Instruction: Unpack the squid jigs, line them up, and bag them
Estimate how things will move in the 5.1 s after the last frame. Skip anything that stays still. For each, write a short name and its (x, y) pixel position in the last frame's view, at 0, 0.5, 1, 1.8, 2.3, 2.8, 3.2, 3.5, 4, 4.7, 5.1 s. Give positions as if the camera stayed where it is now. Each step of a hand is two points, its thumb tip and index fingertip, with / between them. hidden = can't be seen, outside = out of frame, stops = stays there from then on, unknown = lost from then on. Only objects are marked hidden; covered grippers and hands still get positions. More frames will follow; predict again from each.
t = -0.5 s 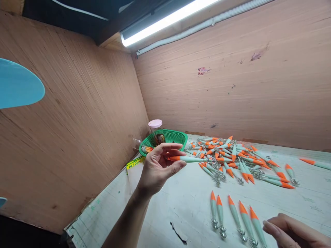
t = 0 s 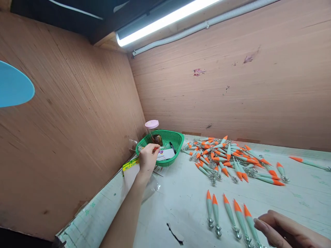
orange-tipped squid jig: hidden hidden hidden (206, 166) (213, 165) (244, 204) (245, 208) (238, 202) (240, 209) (246, 218) (247, 219)
orange-tipped squid jig: hidden hidden (262, 178) (294, 190) (304, 185) (286, 219) (266, 227) (269, 240) (269, 231) (270, 238) (270, 238)
left hand: (159, 148)/(161, 147) (159, 156)/(162, 156) (196, 169)/(203, 172) (199, 171)/(203, 171) (212, 167)/(208, 167) (240, 191)/(239, 193) (243, 200)/(244, 190) (236, 193)/(235, 180) (240, 201)/(244, 186) (245, 209)/(246, 191) (246, 210)/(247, 191)

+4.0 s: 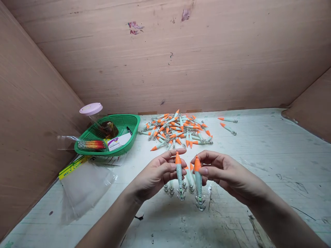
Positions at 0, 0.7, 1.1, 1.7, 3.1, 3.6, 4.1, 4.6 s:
orange-tipped squid jig: (179, 174) (183, 178) (183, 179) (154, 173) stops
orange-tipped squid jig: (199, 180) (200, 186) (200, 186) (200, 172) (202, 175) stops
orange-tipped squid jig: hidden hidden hidden hidden (160, 144) (166, 145) (181, 170) (190, 187)
orange-tipped squid jig: hidden hidden hidden hidden hidden (202, 127) (225, 145) (214, 179)
left hand: (180, 166)/(184, 151) (183, 171)/(187, 155) (183, 172)/(187, 155) (168, 154)/(168, 144) (157, 146)/(158, 145) (164, 145)/(160, 136) (181, 163)/(180, 150) (193, 173)/(191, 168)
right hand: (198, 172)/(195, 166) (199, 177)/(195, 171) (199, 177)/(195, 172) (198, 165)/(199, 162) (190, 140)/(189, 145) (204, 125)/(208, 124) (221, 139)/(223, 140) (216, 165)/(213, 162)

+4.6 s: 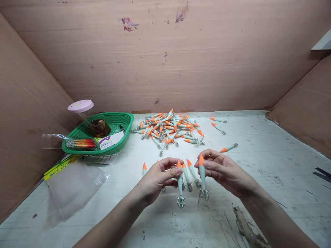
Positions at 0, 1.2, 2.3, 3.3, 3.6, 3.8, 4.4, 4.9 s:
orange-tipped squid jig: (180, 183) (186, 186) (163, 173) (169, 167) stops
orange-tipped squid jig: (203, 176) (201, 191) (206, 176) (205, 172) stops
orange-tipped squid jig: hidden hidden hidden hidden hidden hidden (196, 132) (208, 163)
orange-tipped squid jig: (228, 148) (228, 148) (228, 148) (223, 148) (232, 145) (230, 144) (230, 148) (228, 166)
left hand: (184, 170)/(182, 165) (188, 175)/(185, 174) (166, 170)/(157, 167) (176, 145)/(182, 146) (187, 142)/(192, 142) (191, 144)/(195, 141) (199, 131)/(190, 122) (211, 155)/(204, 145)
right hand: (204, 162)/(203, 159) (192, 182)/(198, 176) (193, 169)/(205, 167) (227, 150)/(222, 149) (230, 143)/(229, 143) (231, 140)/(228, 142) (230, 143)/(224, 142) (223, 158)/(216, 155)

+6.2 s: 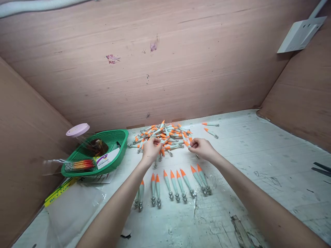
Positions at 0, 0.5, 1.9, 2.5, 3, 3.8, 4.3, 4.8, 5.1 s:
orange-tipped squid jig: (162, 143) (181, 173) (164, 189) (162, 187) stops
orange-tipped squid jig: (190, 147) (199, 170) (211, 180) stops
orange-tipped squid jig: hidden hidden hidden hidden hidden (176, 146) (185, 169) (194, 185) (196, 190)
orange-tipped squid jig: hidden hidden hidden hidden (158, 153) (202, 153) (211, 172) (213, 188) (216, 187)
left hand: (162, 144)/(161, 143) (176, 162)/(176, 150) (165, 181)/(167, 166) (153, 158)/(154, 159) (152, 150)/(155, 151) (171, 149)/(173, 145) (185, 166)/(180, 158) (193, 178)/(192, 161) (196, 182)/(195, 170)
right hand: (189, 150)/(190, 148) (196, 167)/(194, 164) (205, 170)/(208, 173) (184, 161)/(184, 163) (160, 149)/(162, 148) (206, 158)/(208, 156) (217, 165)/(210, 158) (212, 175)/(203, 167) (214, 173)/(205, 165)

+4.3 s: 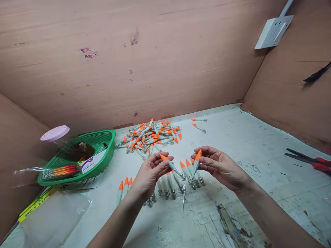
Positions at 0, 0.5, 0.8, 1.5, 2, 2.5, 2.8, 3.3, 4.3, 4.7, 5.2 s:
orange-tipped squid jig: (172, 165) (180, 180) (182, 184) (108, 198) hidden hidden hidden hidden hidden hidden hidden
orange-tipped squid jig: (196, 165) (197, 181) (200, 179) (205, 170) hidden hidden hidden hidden hidden hidden hidden
orange-tipped squid jig: hidden hidden hidden hidden hidden (150, 152) (144, 155) (138, 169) hidden hidden hidden
orange-tipped squid jig: hidden hidden hidden hidden hidden hidden (163, 147) (174, 161) hidden hidden hidden
orange-tipped squid jig: hidden hidden hidden hidden hidden hidden (156, 153) (156, 153) (156, 153) (154, 149) (162, 155)
left hand: (170, 162)/(167, 155) (178, 173)/(178, 157) (182, 176)/(182, 164) (116, 187)/(113, 181) (140, 159)/(142, 159) (148, 158)/(148, 150) (145, 153)/(145, 151) (137, 169)/(138, 163) (136, 165)/(134, 164) (141, 151)/(131, 149) (135, 157)/(129, 152)
right hand: (200, 158)/(196, 152) (196, 168)/(188, 161) (197, 166)/(190, 159) (198, 163)/(199, 159) (171, 151)/(170, 154) (158, 147)/(157, 146) (160, 146)/(163, 149) (173, 161)/(179, 164) (178, 155)/(181, 158) (152, 150)/(155, 148) (163, 156)/(165, 156)

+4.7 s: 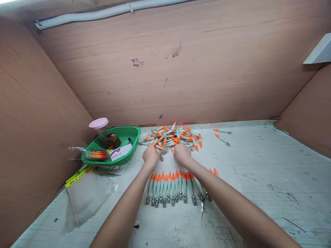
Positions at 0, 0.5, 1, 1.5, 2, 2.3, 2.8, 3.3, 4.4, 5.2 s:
orange-tipped squid jig: hidden (155, 152) (173, 178) (172, 179) (145, 188) hidden hidden hidden (141, 197) (141, 197)
orange-tipped squid jig: (174, 152) (185, 159) (188, 177) (202, 179) (223, 183) stops
orange-tipped squid jig: (222, 139) (222, 139) (222, 139) (222, 139) (222, 139) (222, 139) (225, 143) (195, 178) (185, 231) (187, 240)
orange-tipped squid jig: (222, 131) (222, 131) (222, 131) (222, 131) (222, 131) (222, 131) (224, 134) (224, 180) (194, 226) (196, 236)
left hand: (161, 152)/(153, 148) (156, 156)/(150, 150) (175, 177)/(176, 172) (170, 181)/(171, 175) (149, 181)/(144, 181) (202, 151)/(207, 150) (218, 141)/(222, 144) (195, 186)/(190, 171) (182, 226)/(186, 195) (185, 220)/(190, 202)
right hand: (172, 152)/(174, 151) (185, 160)/(186, 161) (188, 178)/(188, 176) (206, 180)/(199, 175) (220, 177)/(223, 181) (223, 135)/(222, 136) (221, 132)/(223, 131) (225, 181)/(220, 177) (194, 226)/(190, 216) (196, 238)/(194, 227)

